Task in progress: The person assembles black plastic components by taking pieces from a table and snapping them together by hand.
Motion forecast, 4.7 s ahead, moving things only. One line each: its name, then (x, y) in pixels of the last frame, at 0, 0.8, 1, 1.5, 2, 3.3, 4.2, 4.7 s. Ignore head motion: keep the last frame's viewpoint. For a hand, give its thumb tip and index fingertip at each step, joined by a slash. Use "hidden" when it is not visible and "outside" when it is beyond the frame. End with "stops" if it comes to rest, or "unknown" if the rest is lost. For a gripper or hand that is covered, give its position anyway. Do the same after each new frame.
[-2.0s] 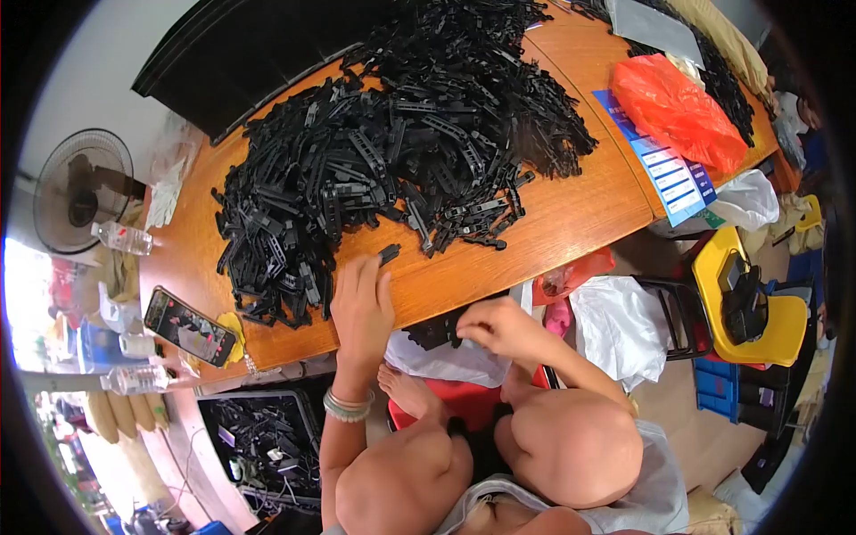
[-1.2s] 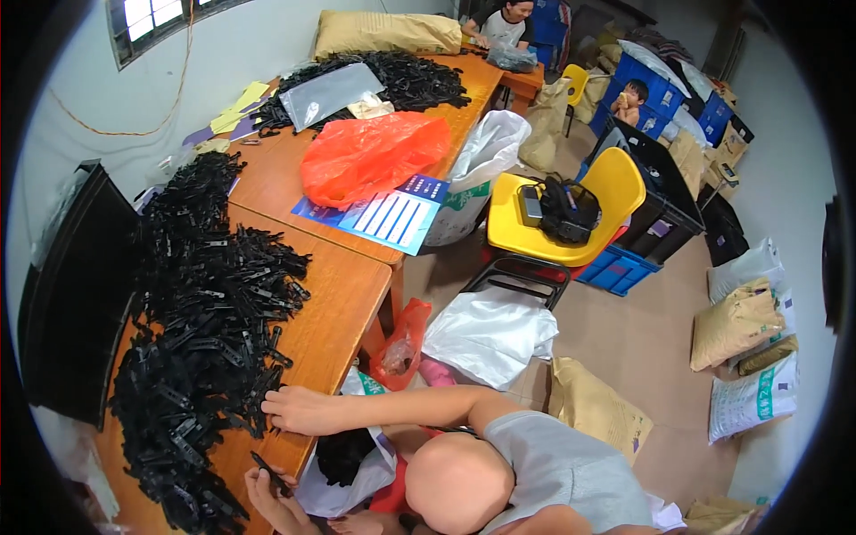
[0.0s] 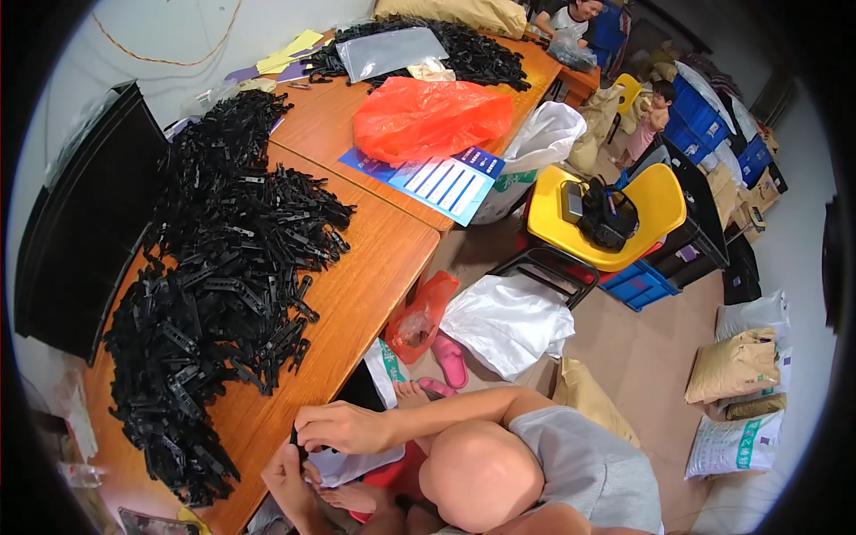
long black plastic piece: (297, 444) (320, 438) (323, 436) hidden hidden hidden hidden hidden
small black plastic clip: (304, 453) (328, 430) (332, 427) hidden hidden hidden hidden hidden
long black plastic piece: (237, 386) (237, 386) (237, 386) (237, 386) (235, 382) (302, 441) hidden hidden
left hand: (292, 446)/(299, 435) (330, 451)/(311, 431) (331, 447)/(311, 428) (269, 398)/(256, 382) (254, 380)/(248, 389) (323, 442)/(310, 425) (178, 534)/(153, 534) (152, 483)/(138, 474)
right hand: (311, 448)/(308, 443) (333, 438)/(316, 425) (338, 429)/(319, 420) (331, 409)/(315, 398) (288, 360)/(270, 351) (333, 422)/(312, 411) (343, 441)/(334, 441) (333, 426)/(327, 426)

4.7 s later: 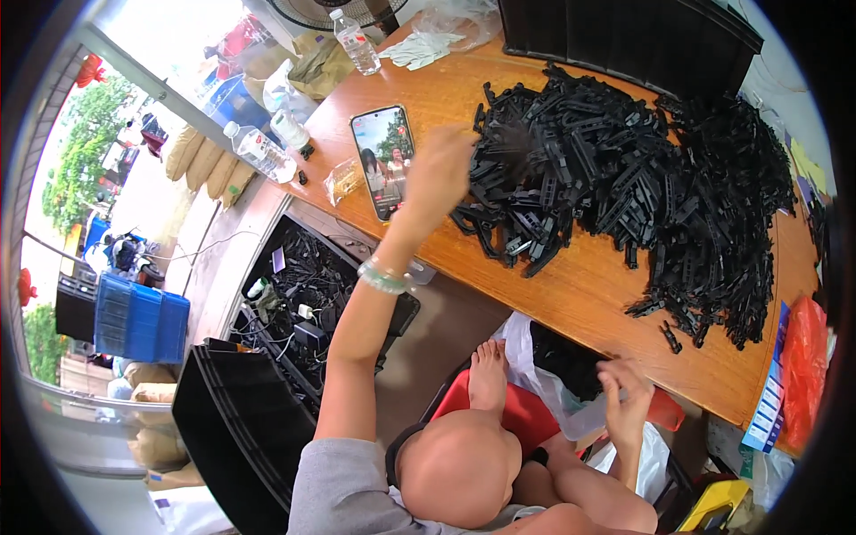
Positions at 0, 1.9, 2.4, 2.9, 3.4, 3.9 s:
left hand: (463, 154)/(468, 134) (606, 376)/(618, 351) (600, 384)/(615, 361) (551, 307)/(558, 293) (380, 169)/(374, 150) (475, 160)/(464, 151)
right hand: (604, 373)/(603, 368) (613, 374)/(623, 364) (614, 381)/(625, 360) (606, 371)/(609, 353) (631, 346)/(632, 333) (641, 325)/(642, 305)

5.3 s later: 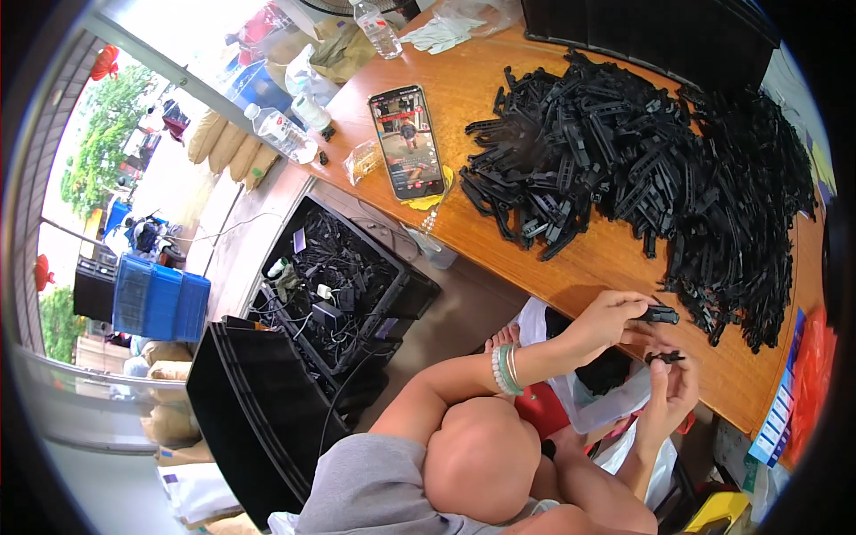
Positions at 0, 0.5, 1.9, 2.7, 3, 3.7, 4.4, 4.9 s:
long black plastic piece: (655, 314) (650, 328) (605, 365) hidden hidden hidden hidden hidden
small black plastic clip: (665, 357) (645, 351) hidden hidden hidden hidden hidden hidden
long black plastic piece: hidden hidden hidden (635, 315) (625, 333) (623, 356) hidden hidden
small black plastic clip: hidden (665, 308) (665, 308) (634, 338) (624, 347) (636, 361) hidden hidden
long black plastic piece: hidden hidden hidden (567, 239) (567, 239) (567, 239) (576, 237) (585, 264)
small black plastic clip: hidden hidden hidden hidden hidden hidden (661, 289) (631, 327)
left hand: (643, 298)/(655, 302) (637, 325)/(646, 325) (586, 288)/(586, 270) (620, 315)/(627, 310) (617, 346)/(629, 335) (612, 366)/(629, 344) (565, 255)/(579, 247) (589, 279)/(576, 275)
right hand: (655, 362)/(666, 350) (647, 358)/(652, 342) (624, 367)/(632, 349) (640, 344)/(643, 329) (636, 351)/(641, 343) (629, 364)/(643, 348) (666, 306)/(668, 292) (631, 334)/(640, 321)

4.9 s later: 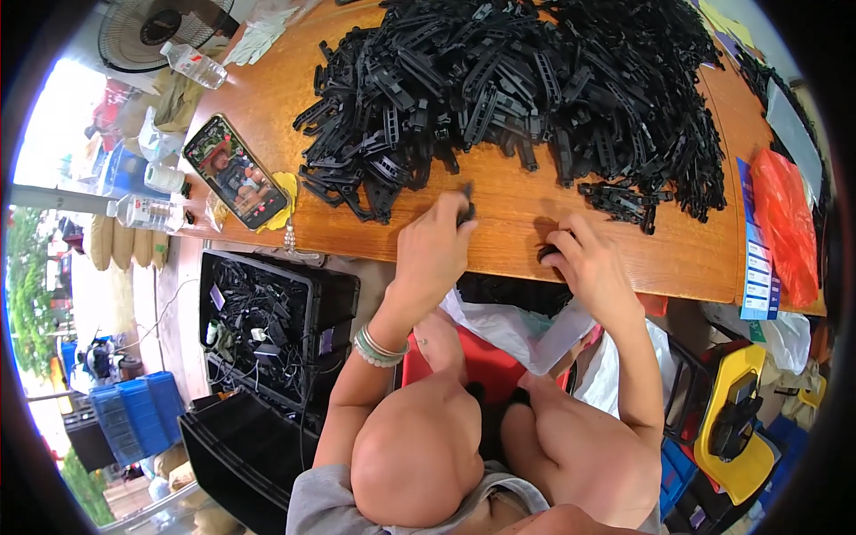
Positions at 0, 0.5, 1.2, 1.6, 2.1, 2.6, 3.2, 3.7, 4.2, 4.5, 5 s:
long black plastic piece: (464, 209) (508, 224) (546, 275) (544, 289) hidden hidden hidden hidden hidden hidden hidden
small black plastic clip: (548, 251) (576, 236) (557, 288) (557, 292) hidden hidden hidden hidden hidden hidden hidden
long black plastic piece: hidden hidden hidden hidden hidden hidden hidden (401, 115) (373, 146) (342, 150) (558, 277)
small black plastic clip: hidden hidden hidden hidden hidden hidden (590, 215) (593, 216) (553, 244) (544, 246) (567, 293)
left hand: (478, 222)/(463, 223) (500, 226)/(501, 226) (544, 296)/(554, 268) (542, 305)/(550, 276) (354, 119)/(337, 102) (467, 160)/(421, 138) (423, 158)/(401, 133) (416, 144)/(416, 121) (381, 130)/(364, 128) (350, 150)/(345, 142) (548, 297)/(558, 271)
right hand: (552, 259)/(555, 241) (581, 249)/(581, 218) (566, 291)/(568, 270) (553, 295)/(562, 275) (537, 287)/(538, 270) (470, 283)/(459, 255) (601, 224)/(607, 203) (598, 228)/(603, 213) (555, 251)/(558, 239) (557, 257)/(560, 245) (561, 299)/(570, 285)

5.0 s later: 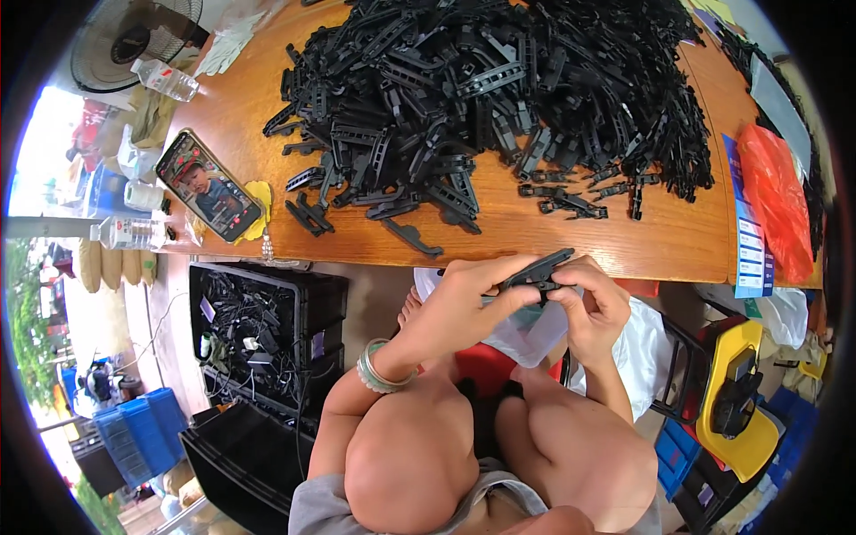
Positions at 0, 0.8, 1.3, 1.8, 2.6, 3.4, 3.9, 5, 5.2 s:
long black plastic piece: (538, 269) (537, 290) (534, 291) (530, 299) hidden hidden hidden hidden hidden
long black plastic piece: hidden hidden hidden hidden (441, 174) (522, 267) (532, 292) hidden hidden
small black plastic clip: (559, 205) (559, 205) (559, 205) (559, 205) (549, 204) (527, 278) (546, 293) hidden hidden
long black plastic piece: (455, 214) (455, 214) (455, 214) (455, 214) (455, 214) (455, 214) (455, 214) (537, 251) (524, 260)
small black plastic clip: hidden hidden hidden hidden hidden (577, 218) (577, 218) (534, 267) (528, 273)
left hand: (528, 292)/(537, 263) (527, 308)/(537, 279) (528, 312)/(534, 278) (468, 239)/(469, 220) (439, 188)/(440, 178) (521, 293)/(523, 251) (528, 309)/(537, 275) (519, 252)/(529, 245) (527, 280)/(535, 255)
right hand: (543, 291)/(551, 277) (548, 299)/(554, 275) (548, 299)/(550, 276) (566, 283)/(569, 263) (565, 209)/(571, 198) (538, 285)/(544, 265) (542, 300)/(556, 277) (552, 274)/(551, 257) (551, 278)/(551, 262)

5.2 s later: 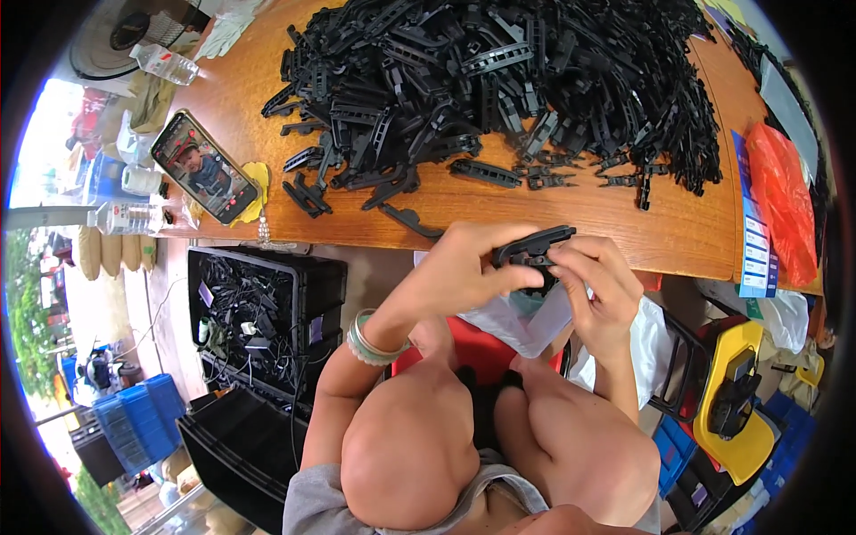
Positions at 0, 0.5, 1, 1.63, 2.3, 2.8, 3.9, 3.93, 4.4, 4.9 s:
long black plastic piece: (534, 243) (543, 270) hidden hidden hidden hidden hidden hidden hidden hidden
small black plastic clip: (535, 259) (555, 275) hidden hidden hidden hidden hidden hidden hidden hidden
long black plastic piece: (484, 173) (484, 173) (490, 173) (546, 207) (542, 261) (538, 265) hidden hidden hidden hidden
small black plastic clip: (550, 181) (550, 181) (546, 180) (550, 255) (549, 275) (554, 268) hidden hidden hidden hidden
long black plastic piece: (409, 219) (409, 219) (409, 219) (409, 219) (409, 219) (409, 219) (519, 254) (520, 258) (540, 273) (527, 283)
small black plastic clip: hidden hidden hidden (533, 175) (533, 175) (533, 175) (533, 273) (532, 275) (546, 284) (538, 285)
left hand: (533, 267)/(542, 241) (528, 286)/(543, 254) (485, 187)/(488, 170) (533, 216)/(535, 213) (538, 287)/(539, 248) (536, 285)/(540, 256) (514, 275)/(521, 249) (518, 281)/(524, 249) (520, 295)/(532, 261) (515, 297)/(521, 267)
right hand: (558, 266)/(559, 249) (545, 284)/(556, 251) (555, 218)/(558, 201) (574, 247)/(571, 234) (546, 277)/(553, 235) (548, 272)/(554, 248) (530, 275)/(532, 263) (533, 274)/(535, 263) (536, 283)/(548, 254) (555, 277)/(556, 256)

